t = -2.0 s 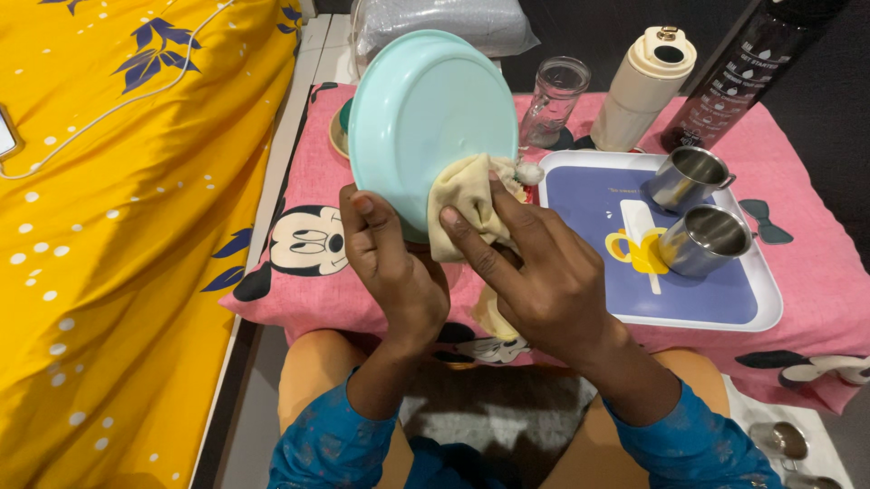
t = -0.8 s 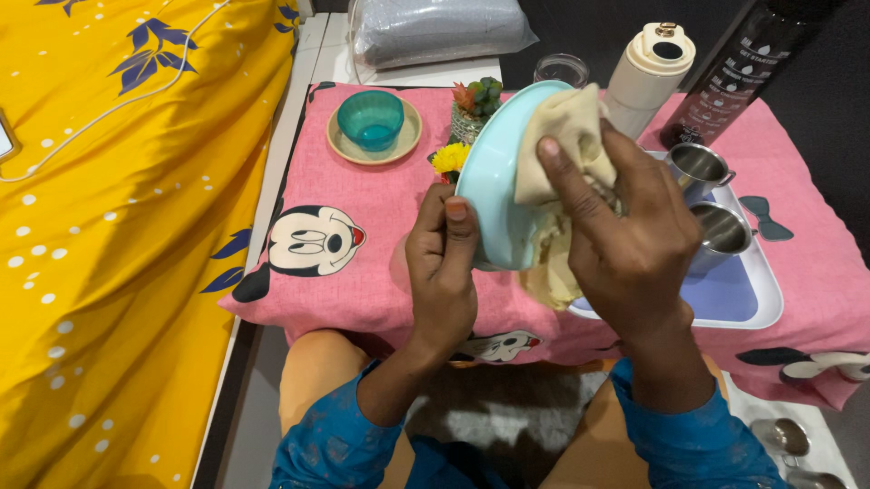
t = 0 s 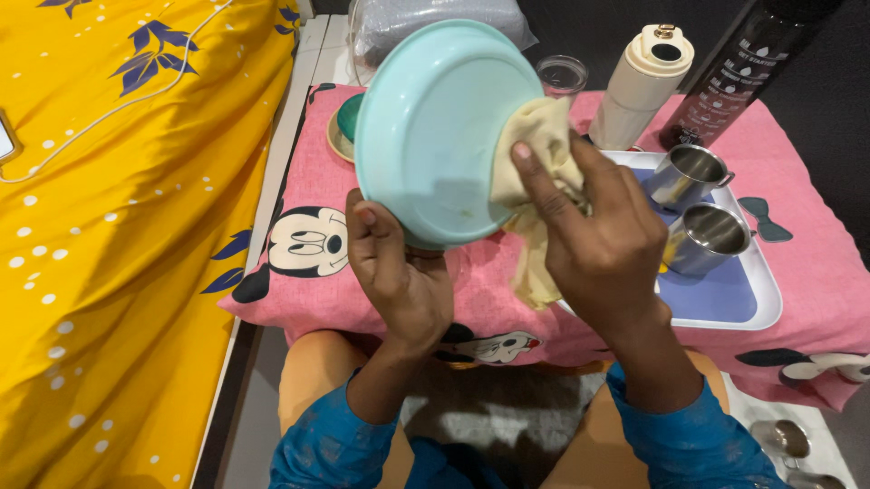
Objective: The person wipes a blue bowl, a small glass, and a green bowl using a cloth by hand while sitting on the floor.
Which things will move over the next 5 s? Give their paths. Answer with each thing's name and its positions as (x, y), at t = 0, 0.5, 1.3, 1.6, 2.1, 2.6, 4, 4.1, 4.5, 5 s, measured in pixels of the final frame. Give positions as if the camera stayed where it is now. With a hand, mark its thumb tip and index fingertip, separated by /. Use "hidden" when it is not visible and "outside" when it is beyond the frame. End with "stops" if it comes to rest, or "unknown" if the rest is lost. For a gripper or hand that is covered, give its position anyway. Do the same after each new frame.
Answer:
light blue plastic bowl: (446, 133) (428, 125) (478, 139) (494, 146) (515, 139) (512, 154) (498, 168) (498, 165) (511, 181) (522, 209)
pale yellow cloth: (536, 170) (491, 183) (590, 170) (598, 193) (627, 177) (633, 186) (604, 172) (591, 167) (571, 154) (529, 158)
left hand: (365, 207)/(390, 213) (345, 191)/(367, 191) (372, 192)/(402, 196) (381, 184)/(410, 181) (388, 177)/(426, 153) (383, 180)/(432, 143) (433, 170)/(426, 125) (435, 174)/(423, 118) (458, 185)/(450, 126) (466, 198)/(482, 137)
right hand: (556, 188)/(515, 148) (499, 220)/(461, 189) (595, 171)/(603, 110) (593, 172)/(637, 72) (602, 176)/(669, 73) (601, 191)/(667, 109) (617, 184)/(579, 187) (596, 182)/(559, 182) (583, 183)/(596, 132) (521, 196)/(530, 131)

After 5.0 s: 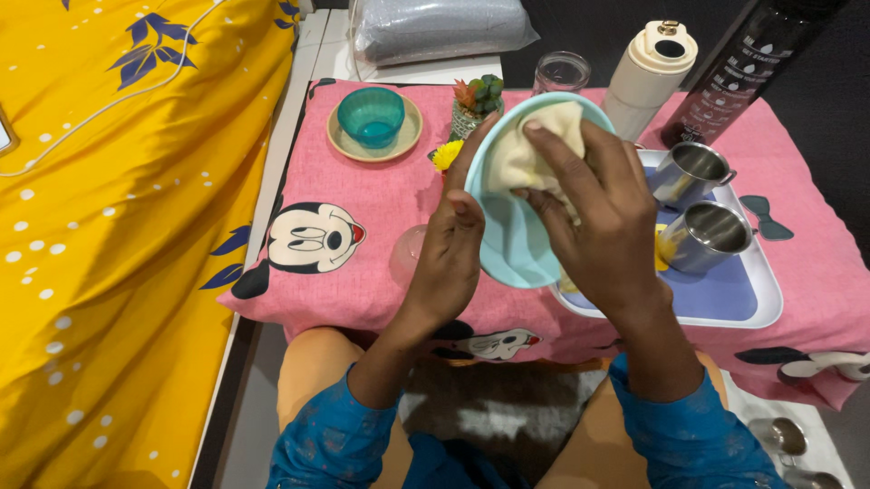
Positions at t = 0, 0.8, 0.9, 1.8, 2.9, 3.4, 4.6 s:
light blue plastic bowl: (523, 204) (519, 163) (517, 163) (493, 161) (512, 137) (501, 142) (522, 179)
pale yellow cloth: (530, 152) (481, 197) (476, 201) (481, 229) (487, 204) (535, 190) (574, 134)
left hand: (468, 192)/(483, 131) (432, 180)/(454, 116) (422, 177)/(454, 118) (391, 165)/(421, 107) (408, 185)/(419, 126) (400, 170)/(415, 114) (453, 173)/(468, 127)
right hand: (522, 191)/(531, 125) (491, 251)/(462, 228) (486, 256)/(458, 235) (499, 296)/(453, 253) (526, 248)/(462, 225) (549, 224)/(520, 220) (580, 159)/(553, 137)

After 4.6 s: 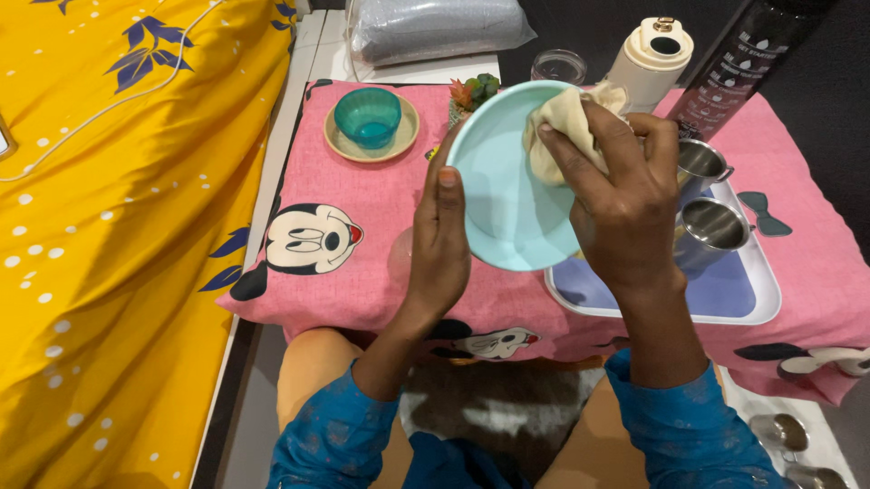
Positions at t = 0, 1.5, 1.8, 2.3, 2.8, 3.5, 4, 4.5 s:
light blue plastic bowl: (517, 177) (517, 163) (517, 160) (510, 157) (521, 168) (525, 159) (530, 175) (514, 149)
pale yellow cloth: (568, 130) (490, 152) (491, 147) (486, 157) (502, 162) (490, 186) (512, 156) (519, 138)
left hand: (446, 170)/(462, 124) (433, 175)/(450, 121) (433, 173)/(449, 118) (427, 174)/(442, 117) (438, 177)/(453, 123) (428, 176)/(454, 123) (441, 179)/(466, 126) (444, 193)/(445, 125)
right hand: (575, 155)/(547, 134) (530, 184)/(481, 152) (537, 190)/(488, 144) (543, 209)/(486, 155) (540, 195)/(514, 159) (492, 215)/(473, 197) (516, 176)/(492, 158) (530, 180)/(524, 129)

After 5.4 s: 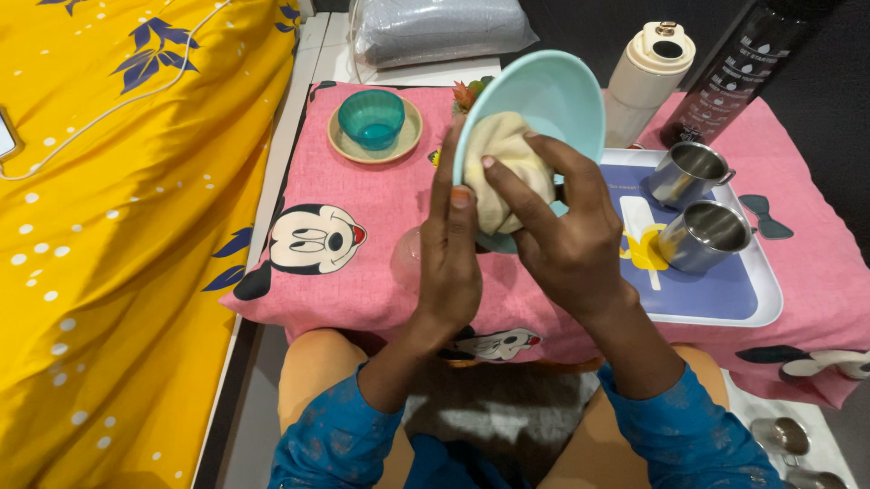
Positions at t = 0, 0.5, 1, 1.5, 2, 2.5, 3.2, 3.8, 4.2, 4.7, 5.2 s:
light blue plastic bowl: (533, 144) (545, 181) (523, 164) (491, 141) (481, 129) (513, 136) (555, 167) (548, 184) (532, 173) (503, 150) (487, 140)
pale yellow cloth: (503, 163) (540, 148) (539, 137) (508, 154) (483, 173) (487, 182) (531, 167) (545, 152) (545, 140) (527, 147) (509, 159)
left hand: (457, 192)/(455, 130) (480, 196)/(489, 136) (452, 185)/(459, 127) (421, 174)/(419, 114) (404, 177)/(403, 115) (436, 187)/(439, 124) (485, 201)/(490, 143) (486, 198)/(493, 143) (467, 191)/(471, 135) (430, 185)/(429, 122) (414, 180)/(412, 120)
right hand: (516, 200)/(491, 163) (557, 171)/(532, 138) (572, 171)/(540, 137) (545, 194)/(508, 149) (518, 207)/(480, 171) (516, 216)/(479, 179) (555, 199)/(517, 158) (574, 176)/(545, 140) (577, 169)/(552, 135) (554, 177)/(529, 138) (547, 196)/(509, 152)

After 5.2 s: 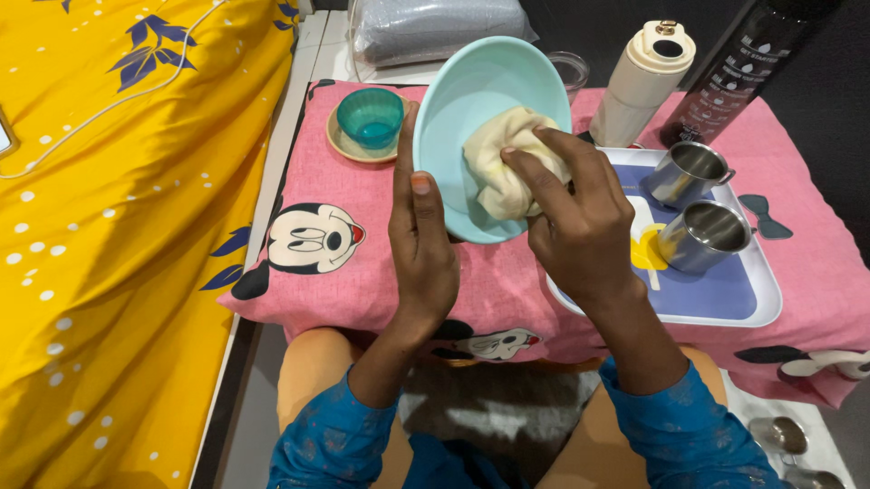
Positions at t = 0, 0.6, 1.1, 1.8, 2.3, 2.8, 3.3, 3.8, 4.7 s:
light blue plastic bowl: (489, 139) (487, 132) (503, 132) (547, 155) (559, 178) (556, 186) (531, 171) (499, 144) (502, 133)
pale yellow cloth: (511, 158) (494, 176) (489, 185) (523, 177) (543, 167) (551, 156) (550, 141) (519, 157) (489, 188)
left hand: (416, 179)/(414, 118) (415, 182)/(408, 124) (433, 192)/(425, 126) (485, 204)/(479, 141) (502, 212)/(496, 148) (503, 211)/(496, 153) (478, 195)/(474, 136) (439, 185)/(430, 122) (446, 186)/(436, 125)
right hand: (549, 196)/(512, 151) (535, 208)/(496, 166) (521, 219)/(485, 177) (547, 216)/(510, 169) (559, 196)/(537, 152) (569, 175)/(553, 140) (572, 176)/(556, 132) (551, 192)/(522, 147) (519, 220)/(494, 176)

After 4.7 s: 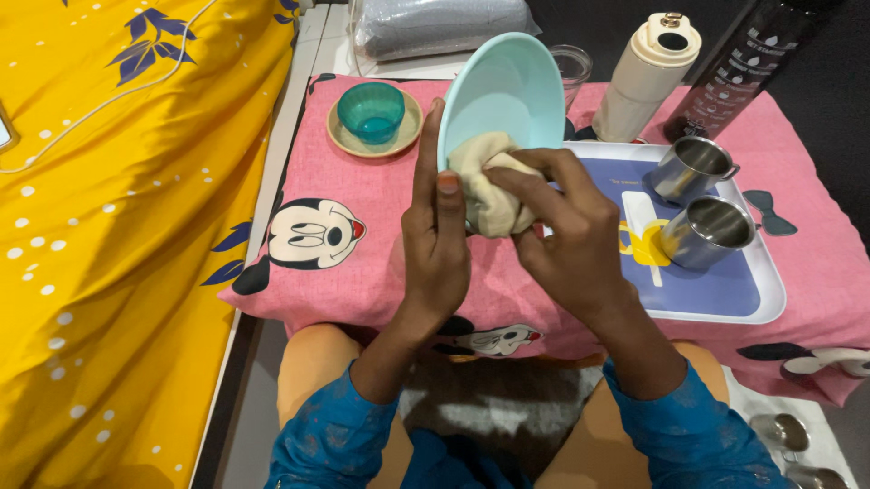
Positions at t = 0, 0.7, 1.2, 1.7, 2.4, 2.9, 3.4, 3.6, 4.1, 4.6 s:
light blue plastic bowl: (502, 125) (406, 124) (359, 136) (355, 150) (347, 167) (346, 195) (339, 210) (337, 211) (338, 211) (335, 219)
pale yellow cloth: (489, 182) (573, 141) (556, 149) (544, 152) (433, 209) (410, 225) (417, 221) (424, 214) (433, 206) (450, 193)
left hand: (445, 179)/(435, 118) (315, 144)/(322, 95) (264, 148)/(291, 120) (267, 155)/(280, 123) (268, 168)/(287, 138) (277, 184)/(295, 165) (283, 193)/(303, 183) (283, 202)/(295, 192) (299, 217)/(277, 193) (329, 218)/(296, 176)
right hand: (520, 214)/(494, 169) (568, 174)/(576, 134) (541, 166)/(554, 128) (532, 168)/(542, 135) (451, 231)/(433, 193) (429, 242)/(408, 212) (436, 238)/(416, 208) (439, 231)/(424, 202) (445, 221)/(431, 191) (456, 211)/(452, 186)

